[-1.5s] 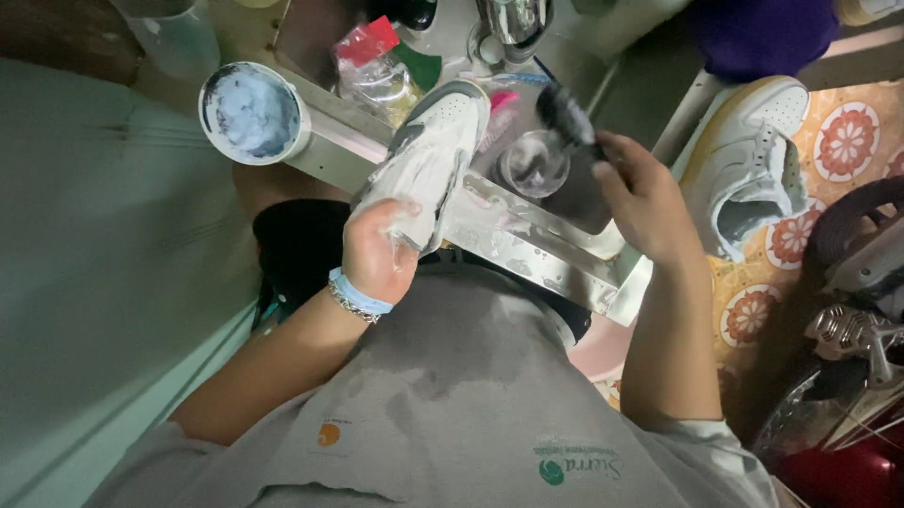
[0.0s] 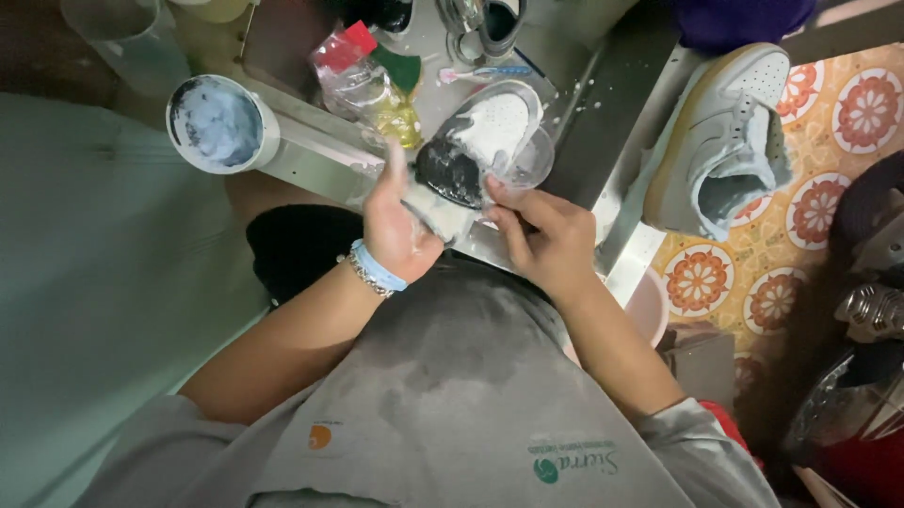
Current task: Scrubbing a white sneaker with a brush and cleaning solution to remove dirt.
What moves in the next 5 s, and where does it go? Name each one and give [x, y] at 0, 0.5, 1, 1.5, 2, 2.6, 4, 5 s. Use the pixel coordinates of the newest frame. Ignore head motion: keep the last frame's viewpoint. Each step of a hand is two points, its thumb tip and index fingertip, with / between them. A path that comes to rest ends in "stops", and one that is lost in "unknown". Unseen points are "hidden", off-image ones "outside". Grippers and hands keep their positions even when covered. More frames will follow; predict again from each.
white and grey sneaker: [473, 155] [454, 180] [450, 185] [469, 177] [457, 180] [474, 178] [491, 212] [413, 101]
black long-handled brush: [455, 172] [548, 132] [530, 156] [418, 223] [557, 136] [529, 133] [535, 151] [515, 155]
left hand: [397, 141]/[461, 130] [475, 219]/[501, 233] [528, 276]/[504, 249] [499, 291]/[507, 247] [494, 286]/[485, 264] [347, 143]/[444, 124] [431, 101]/[473, 78] [341, 111]/[366, 82]
right hand: [486, 203]/[487, 196] [566, 168]/[563, 165] [555, 184]/[557, 181] [461, 237]/[468, 235] [573, 172]/[578, 161] [550, 173]/[558, 167] [520, 239]/[520, 177] [535, 168]/[539, 160]

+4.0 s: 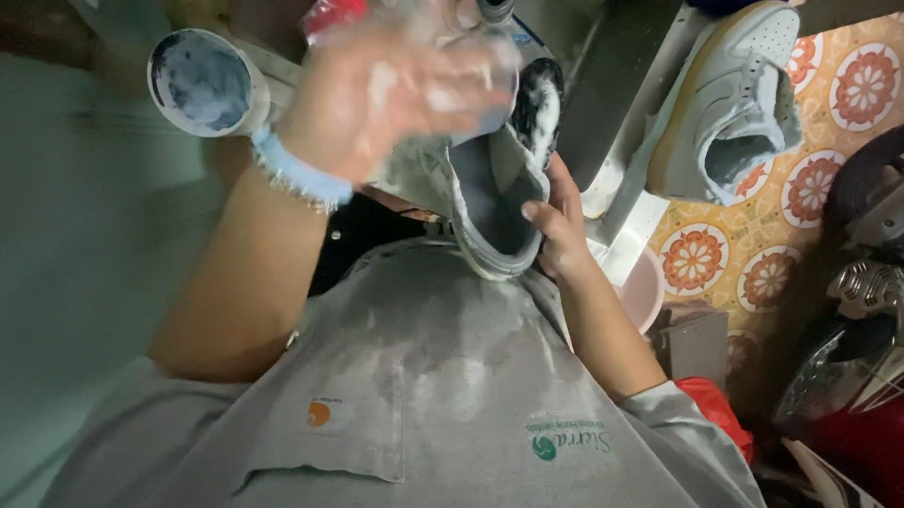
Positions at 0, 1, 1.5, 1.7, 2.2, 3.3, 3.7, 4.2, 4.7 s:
white and grey sneaker: [492, 176] [409, 60] [447, 41] [485, 59] [516, 63] [532, 84] [521, 95] [509, 88] [512, 76]
black long-handled brush: [538, 110] [514, 125] [550, 97] [526, 112] [566, 102] [515, 148] [494, 176] [493, 160] [536, 131]
left hand: [433, 34]/[477, 17] [333, 67]/[359, 42] [379, 8]/[430, 30] outside/[433, 62] [486, 8]/[453, 64] [507, 26]/[516, 22] [499, 42]/[517, 35] [484, 28]/[503, 38] [478, 41]/[496, 48]
right hand: [522, 203]/[522, 139] [535, 137]/[539, 130] [591, 149]/[583, 109] [572, 146]/[556, 114] [594, 158]/[598, 141] [554, 178]/[530, 170] [511, 198]/[502, 197] [499, 172]/[495, 160] [553, 145]/[550, 146]

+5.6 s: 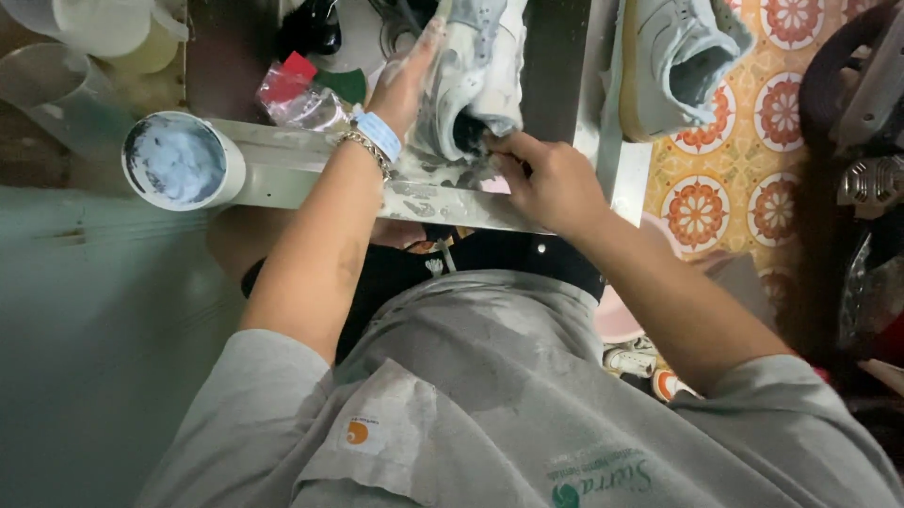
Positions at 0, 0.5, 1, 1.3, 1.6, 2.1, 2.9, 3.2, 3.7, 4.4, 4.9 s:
white and grey sneaker: [477, 78] [476, 47] [497, 42] [490, 45] [488, 50] [472, 35] [472, 64] [468, 66] [478, 74] stops
black long-handled brush: [473, 134] [499, 88] [511, 100] [529, 79] [523, 83] [470, 105] [528, 102] [522, 92] [494, 142] [523, 99] [487, 138]
left hand: [432, 24]/[453, 40] [429, 8]/[433, 80] [463, 17]/[465, 75] [447, 2]/[432, 60] [443, 11]/[440, 64] outside/[415, 54] [438, 22]/[436, 76] [437, 21]/[428, 71] [443, 33]/[463, 37] [448, 31]/[464, 36] [445, 48]/[467, 50]
right hand: [501, 160]/[494, 148] [493, 104]/[484, 101] [516, 82]/[502, 89] [517, 75]/[512, 66] [527, 72]/[520, 85] [477, 125]/[473, 130] [543, 128]/[546, 124] [547, 127]/[544, 129] [528, 175]/[527, 149] [550, 111]/[544, 116] [506, 144]/[504, 152]

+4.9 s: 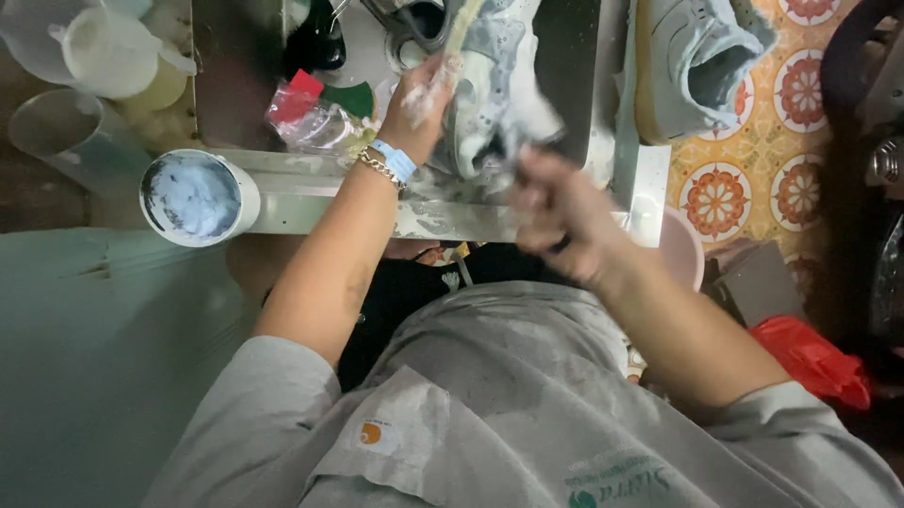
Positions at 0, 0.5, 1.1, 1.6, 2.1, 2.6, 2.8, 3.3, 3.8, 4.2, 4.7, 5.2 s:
white and grey sneaker: [492, 85] [489, 81] [485, 83] [478, 83] [482, 82] [483, 84] [484, 83] [485, 85] [490, 88] [488, 86] [477, 75] [474, 75]
black long-handled brush: [501, 152] [510, 123] [536, 124] [502, 135] [522, 100] [511, 134] [505, 128] [527, 115] [495, 155] [535, 135] [494, 135] [545, 127]
left hand: [454, 61]/[476, 59] [448, 50]/[476, 57] [446, 38]/[465, 39] [439, 52]/[452, 83] [441, 40]/[426, 94] [454, 44]/[467, 50] [454, 49]/[471, 48] [447, 43]/[447, 89] [453, 49]/[466, 47] [453, 46]/[474, 84] [427, 46]/[451, 70] [421, 74]/[448, 66]
right hand: [521, 157]/[520, 166] [518, 128]/[515, 144] [564, 155]/[567, 149] [525, 150]/[523, 157] [542, 121]/[544, 118] [554, 141]/[550, 145] [558, 139]/[538, 152] [555, 113]/[559, 114] [525, 191]/[524, 169] [570, 147]/[562, 137] [526, 167]/[514, 175] [564, 151]/[544, 145]

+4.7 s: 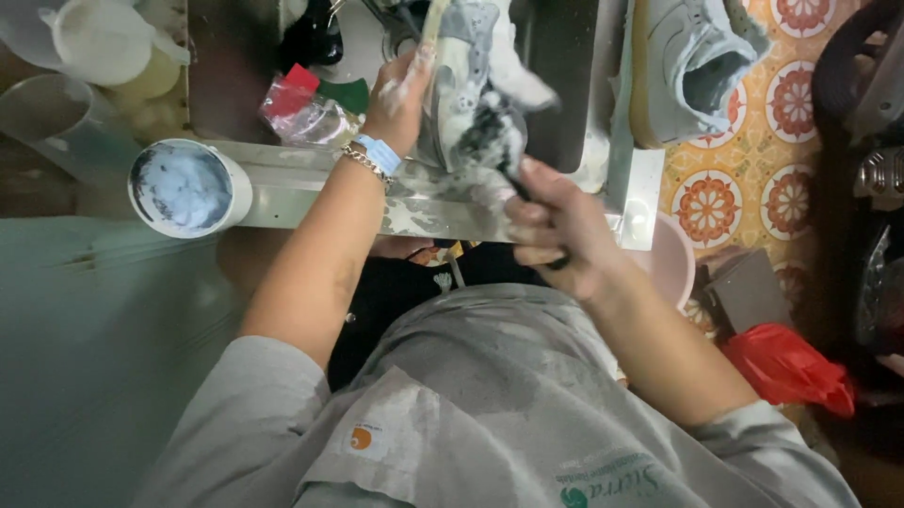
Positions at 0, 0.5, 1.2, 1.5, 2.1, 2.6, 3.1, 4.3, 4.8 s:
white and grey sneaker: [473, 78] [470, 78] [377, 250] [349, 258] [338, 254] [337, 245] [333, 247] [362, 229] [376, 230]
black long-handled brush: [489, 138] [540, 132] [513, 147] stops
blue and pink toothbrush: hidden hidden [415, 73] [415, 73] [420, 70] [223, 152] [151, 231] [426, 226] [422, 238]
left hand: [423, 48]/[447, 73] [417, 75]/[444, 68] [346, 241]/[370, 245] [279, 251]/[316, 261] [214, 303]/[243, 258] [279, 262]/[175, 253] [294, 262]/[197, 246] [367, 257]/[339, 273] [356, 258]/[351, 260]
right hand: [520, 170]/[507, 177] [558, 155]/[538, 149] [469, 101]/[460, 87] [452, 85]/[452, 73] [461, 78]/[459, 70] [329, 134]/[314, 118] [235, 190]/[244, 183] [474, 215]/[466, 212] [463, 227]/[459, 216]

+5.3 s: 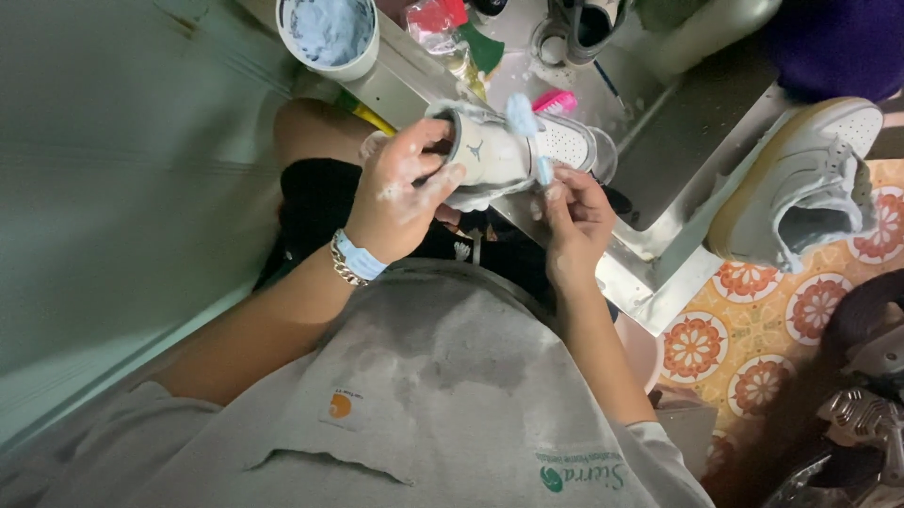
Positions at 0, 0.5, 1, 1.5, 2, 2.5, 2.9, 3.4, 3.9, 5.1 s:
white and grey sneaker: [494, 152] [509, 151] [510, 153] [507, 152] [509, 154] [511, 154] [507, 155] [473, 157] [481, 156] [514, 157]
blue and pink toothbrush: [538, 159] [525, 184] [543, 187] [550, 168] [512, 180] [543, 179] [579, 125] [360, 9] [360, 37] [559, 194]
left hand: [472, 170]/[462, 143] [459, 170]/[453, 133] [448, 168]/[453, 135] [447, 169]/[449, 133] [440, 166]/[447, 132] [443, 169]/[451, 131] [461, 177]/[459, 133] [460, 164]/[457, 152] [454, 176]/[466, 170] [454, 163]/[453, 157]
right hand: [552, 185]/[555, 173] [534, 196]/[544, 187] [553, 190]/[559, 184] [563, 173]/[569, 169] [537, 180]/[537, 189] [564, 174]/[565, 176] [595, 141]/[598, 134] [419, 9]/[416, 27] [387, 25]/[424, 16] [570, 208]/[576, 201]

